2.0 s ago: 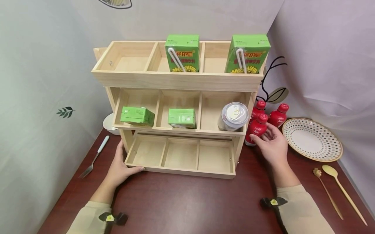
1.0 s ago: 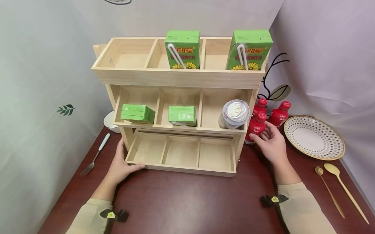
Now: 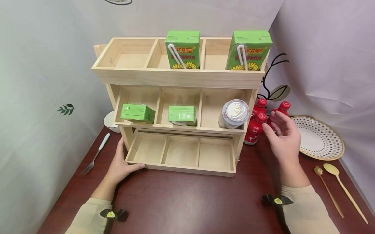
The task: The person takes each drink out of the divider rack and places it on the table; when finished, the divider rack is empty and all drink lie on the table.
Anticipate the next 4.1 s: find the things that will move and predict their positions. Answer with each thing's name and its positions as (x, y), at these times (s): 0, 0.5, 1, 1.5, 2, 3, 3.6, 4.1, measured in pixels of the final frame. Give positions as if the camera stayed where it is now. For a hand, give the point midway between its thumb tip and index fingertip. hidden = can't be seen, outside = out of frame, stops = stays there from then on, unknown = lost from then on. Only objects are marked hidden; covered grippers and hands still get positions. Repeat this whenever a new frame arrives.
silver soda can: (233, 114) (233, 114) (233, 114) (233, 114) (234, 114) (251, 114) (274, 110) (292, 111)
right hand: (270, 119) (269, 119) (256, 122) (244, 119) (234, 113) (254, 113) (283, 108) (300, 105)

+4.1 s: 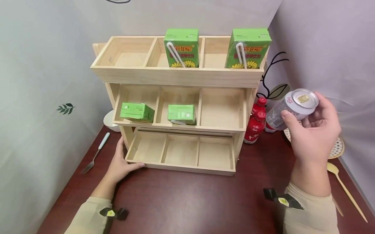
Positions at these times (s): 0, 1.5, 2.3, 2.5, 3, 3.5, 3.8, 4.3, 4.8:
silver soda can: (291, 109) (275, 129) (274, 133) (273, 133) (274, 133) (270, 134) stops
right hand: (299, 104) (279, 118) (277, 126) (276, 126) (276, 126) (292, 110) (285, 108) (276, 108) (259, 113)

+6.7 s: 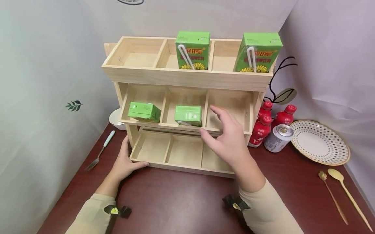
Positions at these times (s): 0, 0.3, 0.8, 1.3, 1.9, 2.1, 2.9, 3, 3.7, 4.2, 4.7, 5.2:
green drink carton: (188, 115) (188, 115) (188, 115) (190, 116) (189, 120) (190, 120) (203, 120) (206, 121) (219, 126) (229, 131) (251, 143) (268, 151)
right hand: (203, 118) (197, 115) (191, 113) (191, 116) (195, 120) (195, 120) (210, 122) (213, 122) (230, 128) (241, 132) (264, 143) (280, 152)

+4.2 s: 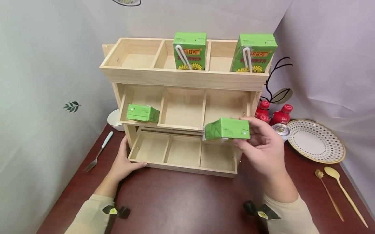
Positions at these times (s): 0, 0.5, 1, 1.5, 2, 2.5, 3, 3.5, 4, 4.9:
green drink carton: (226, 130) (248, 142) (266, 150) (263, 151) (260, 149) (258, 149) (257, 148) (257, 148) (257, 148) (253, 147)
right hand: (238, 131) (261, 142) (277, 150) (272, 151) (269, 149) (266, 148) (264, 148) (264, 148) (264, 148) (267, 134)

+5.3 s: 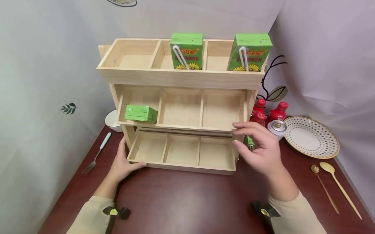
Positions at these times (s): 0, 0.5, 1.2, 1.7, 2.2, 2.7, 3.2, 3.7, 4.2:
green drink carton: (141, 114) (141, 114) (141, 114) (141, 114) (141, 114) (141, 114) (141, 114) (143, 111) (159, 110)
right hand: (234, 138) (206, 133) (182, 124) (167, 121) (149, 116) (143, 112) (144, 113) (149, 112) (163, 110)

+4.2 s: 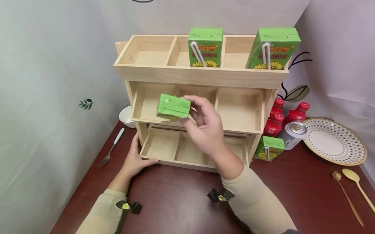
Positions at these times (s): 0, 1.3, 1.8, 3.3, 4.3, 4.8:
green drink carton: (173, 108) (203, 133) (220, 136) (301, 133) (307, 143) (301, 147)
right hand: (178, 109) (212, 132) (230, 136) (320, 132) (324, 141) (316, 145)

